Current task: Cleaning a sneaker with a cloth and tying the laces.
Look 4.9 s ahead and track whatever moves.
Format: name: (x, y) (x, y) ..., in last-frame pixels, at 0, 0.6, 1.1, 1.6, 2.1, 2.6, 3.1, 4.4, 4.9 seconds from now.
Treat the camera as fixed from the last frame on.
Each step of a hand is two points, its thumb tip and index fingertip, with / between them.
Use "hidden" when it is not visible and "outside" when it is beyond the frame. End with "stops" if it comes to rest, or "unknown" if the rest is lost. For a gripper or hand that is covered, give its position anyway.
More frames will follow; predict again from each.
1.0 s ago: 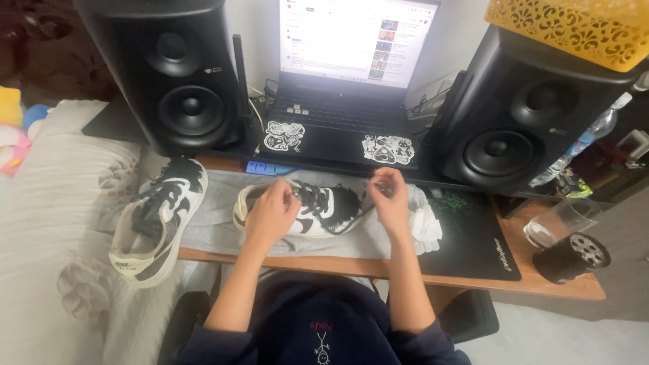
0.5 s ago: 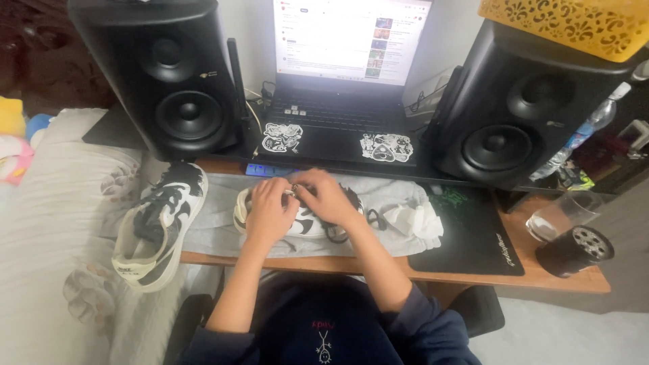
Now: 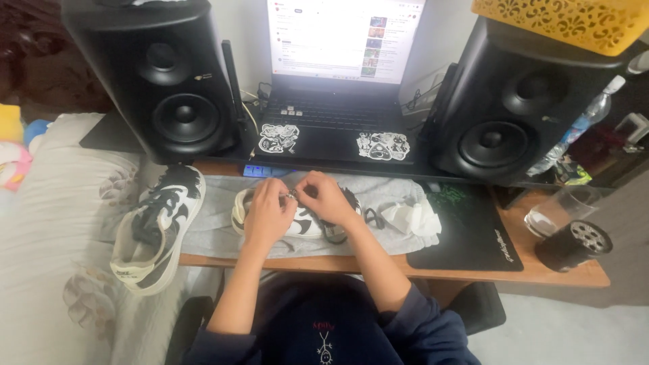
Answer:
right hand: (294, 191)/(296, 191) (294, 191)/(291, 186) (311, 181)/(306, 180) (301, 188)/(298, 186) (297, 190)/(296, 180) (303, 185)/(300, 182) (298, 186)/(300, 181) (293, 194)/(295, 194) (298, 192)/(301, 190)

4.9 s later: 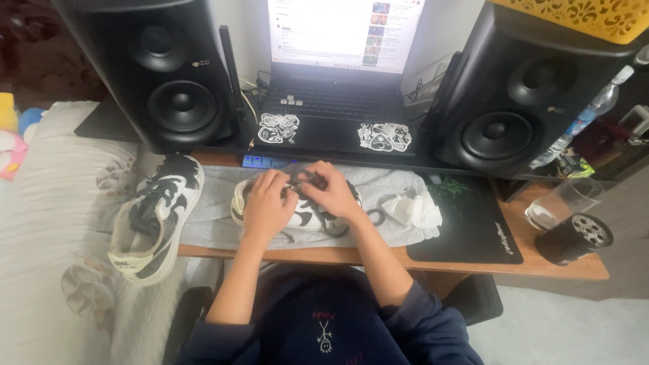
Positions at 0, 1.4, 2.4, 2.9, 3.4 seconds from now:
right hand: (298, 183)/(301, 180) (289, 188)/(291, 182) (291, 181)/(291, 179) (299, 173)/(300, 173) (317, 182)/(310, 174)

